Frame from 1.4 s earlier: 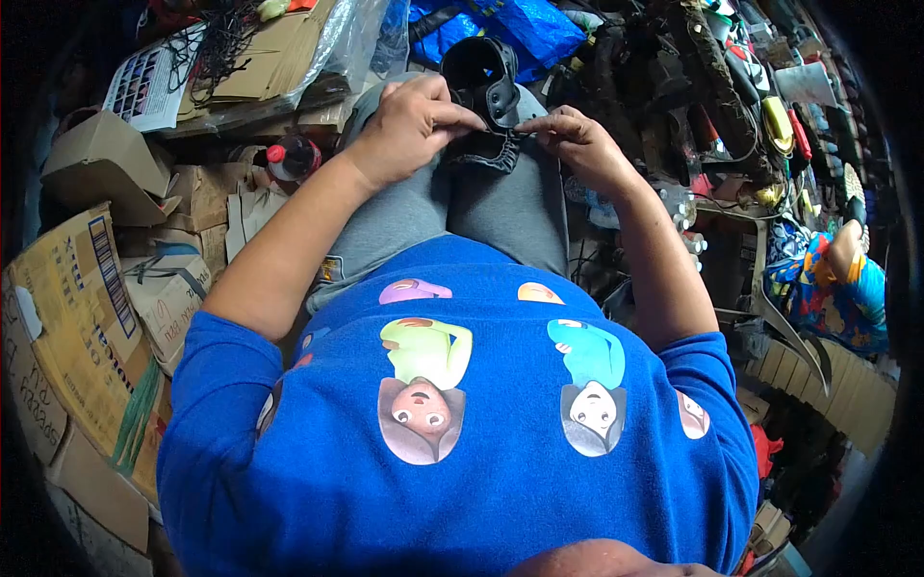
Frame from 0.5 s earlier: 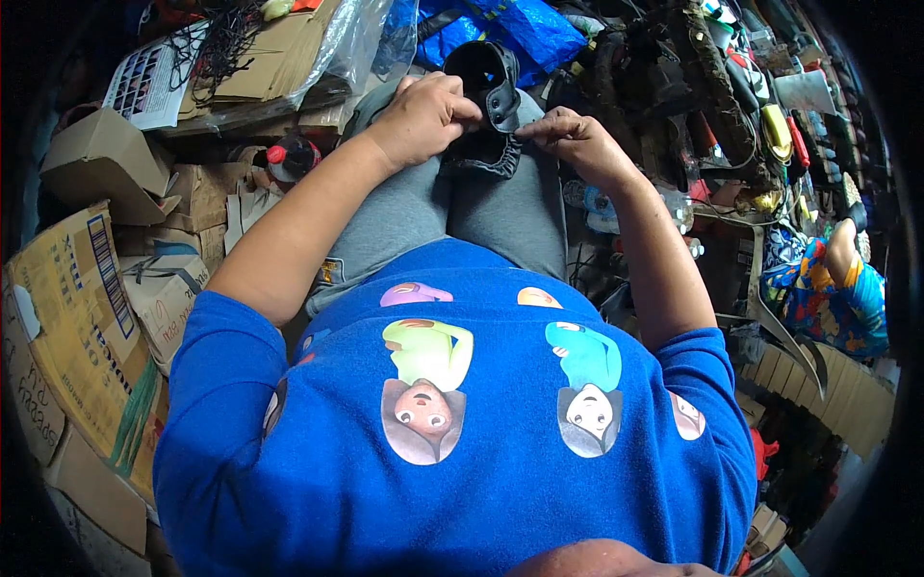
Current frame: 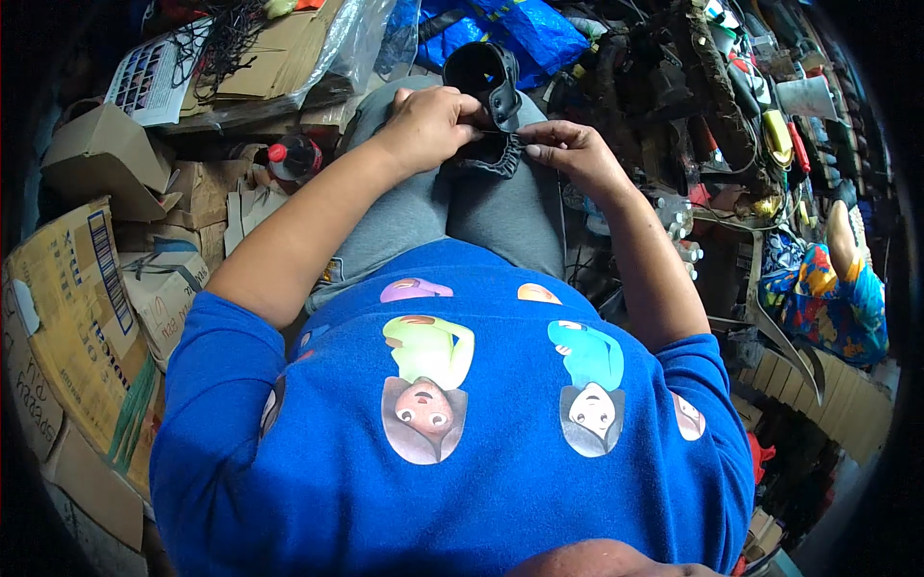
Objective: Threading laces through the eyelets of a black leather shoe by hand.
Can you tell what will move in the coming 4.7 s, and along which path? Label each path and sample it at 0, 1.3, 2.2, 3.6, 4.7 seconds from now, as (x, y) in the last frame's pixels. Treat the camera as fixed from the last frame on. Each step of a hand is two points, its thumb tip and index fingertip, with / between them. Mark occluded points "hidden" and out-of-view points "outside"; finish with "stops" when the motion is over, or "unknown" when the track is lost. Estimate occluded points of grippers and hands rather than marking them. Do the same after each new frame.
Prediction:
thin black lace: (515, 138) (539, 144) (524, 132) (519, 139) (513, 122)
left hand: (474, 134)/(479, 122) (472, 135)/(478, 134) (351, 121)/(348, 123) (497, 132)/(504, 118) (484, 123)/(498, 117)
right hand: (529, 153)/(519, 135) (578, 161)/(583, 160) (599, 150)/(598, 149) (530, 142)/(525, 135) (527, 135)/(524, 132)

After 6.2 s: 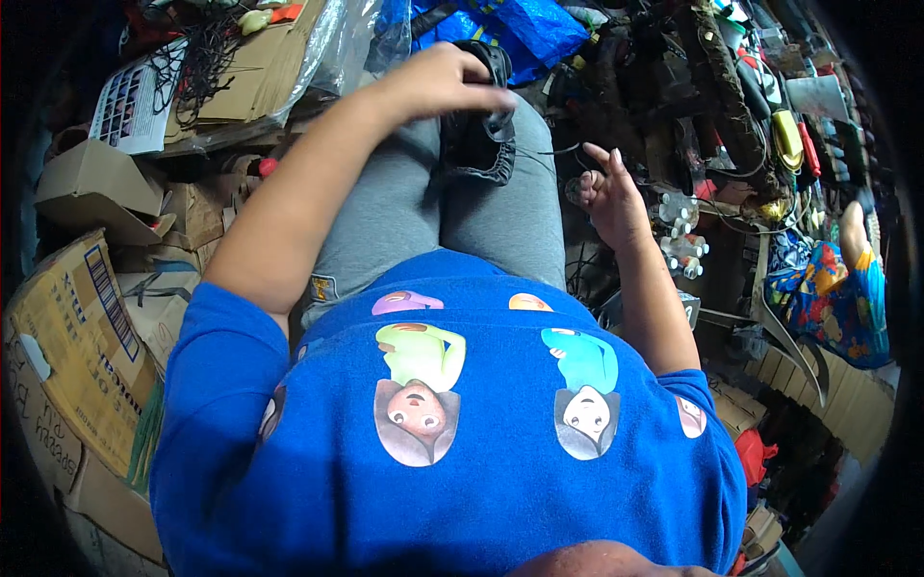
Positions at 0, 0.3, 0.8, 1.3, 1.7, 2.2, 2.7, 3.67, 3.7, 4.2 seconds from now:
thin black lace: (543, 151) (527, 171) (536, 182) (514, 156) (514, 160) (546, 157) (548, 172) (550, 176) stops
left hand: (500, 99)/(483, 81) (492, 147)/(473, 123) (490, 143)/(484, 128) (480, 151)/(475, 135) (445, 139)/(475, 121) (510, 141)/(522, 132) (517, 142)/(532, 139) (509, 140)/(526, 140) stops
right hand: (618, 150)/(584, 147) (547, 167)/(547, 163) (563, 198)/(588, 208) (545, 178)/(526, 155) (547, 174)/(531, 157) (552, 165)/(544, 157) (555, 164)/(549, 161) (553, 171)/(540, 160) stops

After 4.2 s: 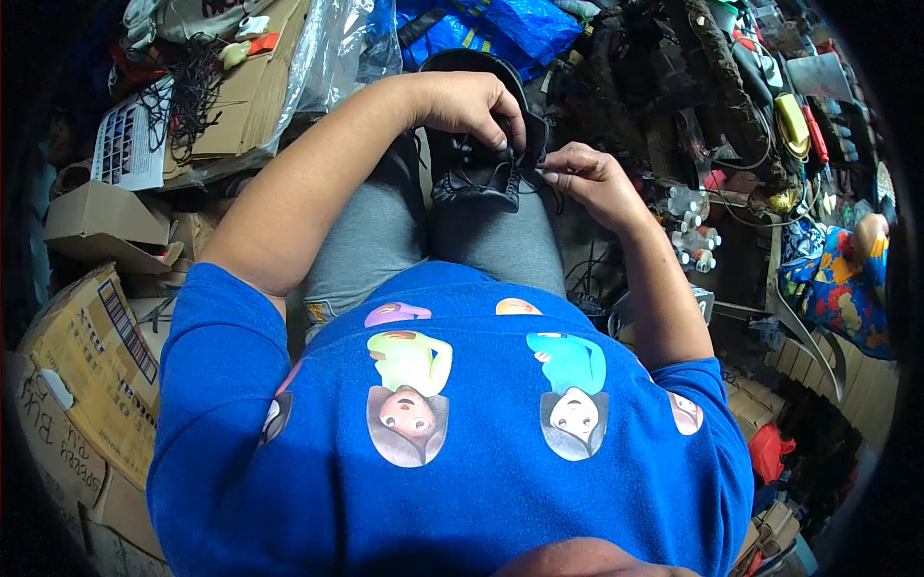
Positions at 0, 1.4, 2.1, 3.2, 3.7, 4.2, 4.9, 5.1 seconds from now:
black leather shoe: (485, 137) (459, 132) (470, 132) stops
thin black lace: (550, 188) (325, 117) (472, 157) (514, 150) (509, 153) (506, 157) stops
left hand: (498, 150)/(516, 148) (200, 66)/(217, 37) (447, 169)/(453, 158) (450, 148)/(473, 141) (440, 142)/(470, 139) (437, 154)/(461, 146) (445, 167)/(456, 156) (461, 155)/(466, 145)
right hand: (547, 179)/(535, 167) (516, 163)/(473, 105) (528, 168)/(509, 110) (526, 165)/(505, 109) (523, 162)/(517, 148) (521, 167)/(511, 150) (516, 172)/(512, 154) (511, 169)/(507, 150)

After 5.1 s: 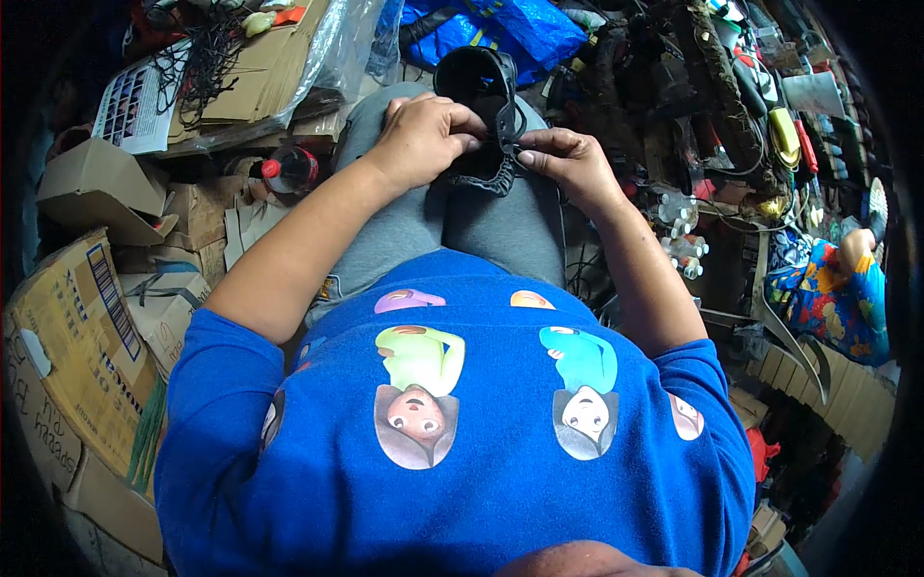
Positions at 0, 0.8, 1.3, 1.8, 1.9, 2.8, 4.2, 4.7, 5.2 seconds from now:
thin black lace: (517, 154) (505, 132) (507, 143) (535, 166) (553, 140) (522, 139) stops
left hand: (474, 143)/(479, 134) (479, 92)/(479, 82) (468, 136)/(479, 127) (464, 138)/(479, 136) (463, 143)/(477, 139) (340, 133)/(345, 132) (496, 132)/(492, 121) (480, 148)/(499, 129) (490, 126)/(509, 129)
right hand: (521, 160)/(517, 142) (516, 152)/(522, 150) (515, 148)/(527, 150) (549, 172)/(552, 172) (559, 139)/(562, 136) (616, 152)/(613, 158) (523, 144)/(521, 132) (529, 161)/(517, 143) (528, 162)/(521, 146)

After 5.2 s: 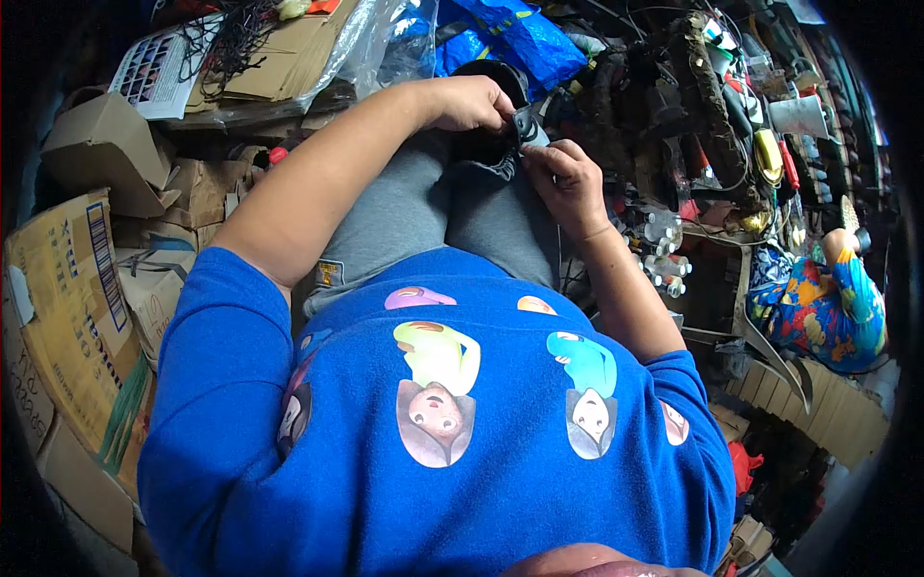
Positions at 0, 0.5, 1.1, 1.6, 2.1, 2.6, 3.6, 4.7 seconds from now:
thin black lace: (521, 150) (517, 136) (542, 153) (535, 151) (552, 168) (526, 169) (518, 123) (522, 151)
left hand: (498, 133)/(514, 138) (499, 139)/(514, 143) (448, 154)/(464, 122) (442, 36)/(444, 71) (464, 68)/(447, 61) (501, 153)/(493, 127) (465, 130)/(494, 118) (487, 146)/(498, 138)
right hand: (531, 168)/(525, 153) (530, 155)/(528, 157) (562, 156)/(556, 160) (544, 172)/(555, 186) (619, 178)/(603, 171) (529, 179)/(551, 186) (543, 165)/(531, 119) (534, 166)/(534, 123)

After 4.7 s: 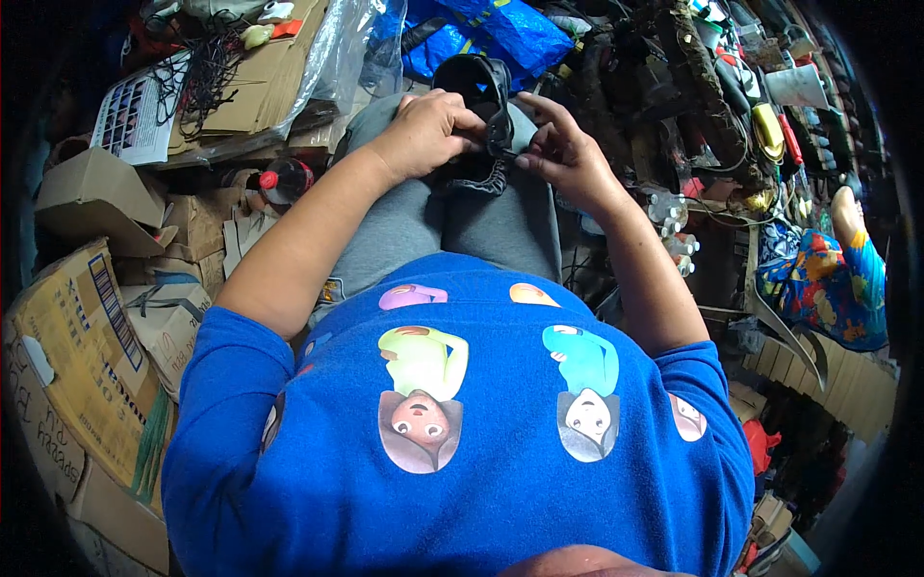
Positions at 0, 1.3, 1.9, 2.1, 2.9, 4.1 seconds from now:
black leather shoe: (478, 124) (469, 125) (469, 125) (483, 106) (502, 63) (502, 165)
thin black lace: (508, 151) (491, 142) (533, 135) (539, 141) (571, 173) (529, 127)
left hand: (473, 149)/(483, 140) (322, 184)/(315, 176) (440, 102)/(510, 97) (468, 59)/(489, 58) (448, 25)/outside (521, 116)/(521, 118)
right hand: (523, 166)/(518, 121) (599, 161)/(611, 155) (613, 178)/(626, 163) (603, 188)/(620, 160) (640, 200)/(612, 194) (553, 147)/(550, 132)

